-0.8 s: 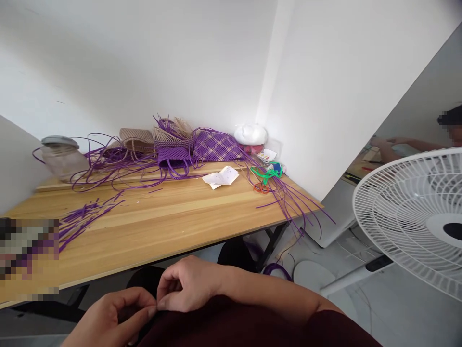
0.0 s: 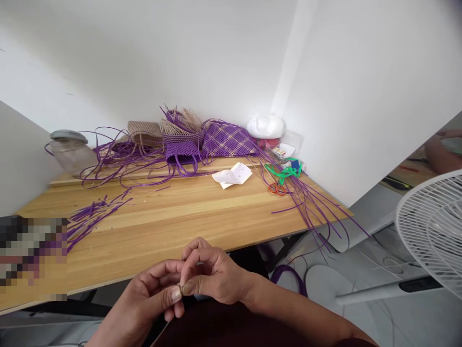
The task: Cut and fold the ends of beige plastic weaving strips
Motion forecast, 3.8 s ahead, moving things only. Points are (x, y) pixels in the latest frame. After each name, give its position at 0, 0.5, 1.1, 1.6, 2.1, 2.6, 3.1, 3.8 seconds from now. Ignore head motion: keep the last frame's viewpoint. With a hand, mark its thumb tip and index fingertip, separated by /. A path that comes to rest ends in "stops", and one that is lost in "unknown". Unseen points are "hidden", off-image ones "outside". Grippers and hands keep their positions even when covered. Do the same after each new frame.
orange-handled scissors: (276, 188) (276, 188) (276, 188) (276, 188) (280, 187) (210, 244) (202, 248) (236, 214)
beige plastic weaving strips: (180, 284) (186, 260) (195, 255) (179, 244) (176, 236) (176, 232) (177, 232) (178, 236)
left hand: (186, 284)/(190, 277) (190, 258)/(183, 261) (197, 257)/(196, 257) (186, 241)/(185, 247) (185, 225)/(185, 228) (186, 225)/(187, 229) (183, 229)/(185, 233) (185, 233)/(183, 238)
right hand: (179, 295)/(187, 285) (188, 260)/(188, 258) (198, 249)/(200, 256) (258, 195)/(259, 197) (280, 189)/(283, 189) (205, 248)/(204, 254) (196, 238)/(198, 261) (234, 213)/(237, 217)

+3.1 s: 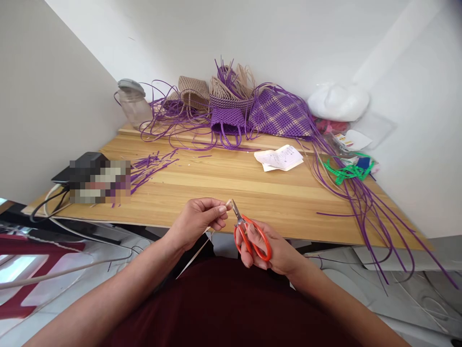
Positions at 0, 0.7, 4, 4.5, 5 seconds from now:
orange-handled scissors: (248, 234) (278, 204) (297, 206) stops
beige plastic weaving strips: (222, 208) (223, 211) (238, 257) (239, 270) (152, 281)
left hand: (230, 208)/(229, 210) (231, 212)/(226, 215) (186, 286)/(190, 294) (141, 299)/(142, 307) (136, 292)/(140, 299)
right hand: (246, 224)/(241, 243) (279, 204)/(279, 208) (306, 229)/(334, 255) unknown

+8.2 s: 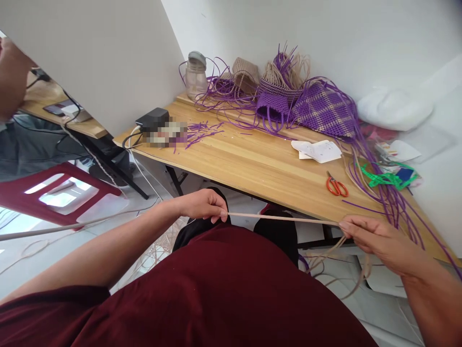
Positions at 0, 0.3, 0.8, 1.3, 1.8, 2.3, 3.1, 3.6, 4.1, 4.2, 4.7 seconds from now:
orange-handled scissors: (335, 185) (335, 185) (335, 185) (335, 185) (335, 185) (335, 185) (335, 185) (334, 184) (314, 205) (318, 203) (316, 209)
beige plastic weaving strips: (282, 219) (264, 225) (260, 223) (263, 204) (291, 193) (300, 191) (287, 185) (279, 176) (274, 175) (273, 177) (278, 188)
left hand: (227, 217)/(225, 223) (248, 222)/(249, 231) (254, 221)/(250, 229) (251, 204)/(246, 208) (270, 189)/(270, 193) (307, 193)/(303, 191) (295, 180)/(294, 184) (284, 174)/(280, 180) (281, 176)/(275, 184) (280, 178)/(274, 186) (283, 191)/(275, 200)
right hand: (335, 224)/(340, 235) (283, 219)/(277, 213) (266, 224)/(266, 232) (281, 209)/(278, 217) (313, 205)/(305, 210) (306, 193)/(300, 201) (306, 190)/(299, 188) (335, 187)/(342, 194) (321, 200)/(298, 214) (327, 197)/(300, 217) (320, 202)/(298, 222)

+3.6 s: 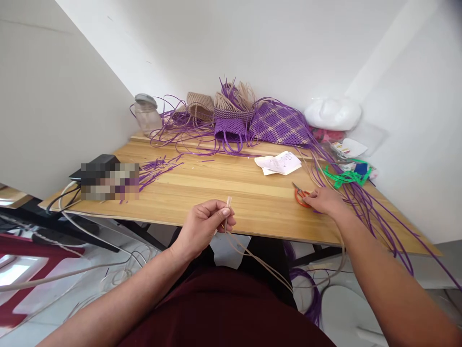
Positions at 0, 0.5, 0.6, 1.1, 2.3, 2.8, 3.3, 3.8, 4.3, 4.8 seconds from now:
orange-handled scissors: (301, 196) (262, 248) (263, 247) (262, 256) (263, 254) (273, 195) (267, 193) (274, 194) stops
beige plastic weaving strips: (228, 212) (218, 216) (217, 218) (222, 233) (219, 240) (197, 250) (221, 222) (233, 230) (235, 239) (237, 248)
left hand: (232, 209)/(232, 216) (224, 217)/(223, 225) (223, 220)/(221, 229) (225, 238)/(223, 248) (221, 246)/(219, 254) (200, 254)/(199, 260) (217, 234)/(221, 227) (233, 236)/(220, 233) (236, 242)/(221, 244) (233, 245)/(221, 252)
right hand: (302, 198)/(310, 205) (262, 245)/(251, 260) (264, 243)/(251, 266) (258, 252)/(250, 274) (250, 265)/(265, 269) (270, 196)/(274, 202) (267, 192)/(262, 195) (236, 218)/(223, 218) (237, 226)/(220, 231) (235, 232)/(217, 238)

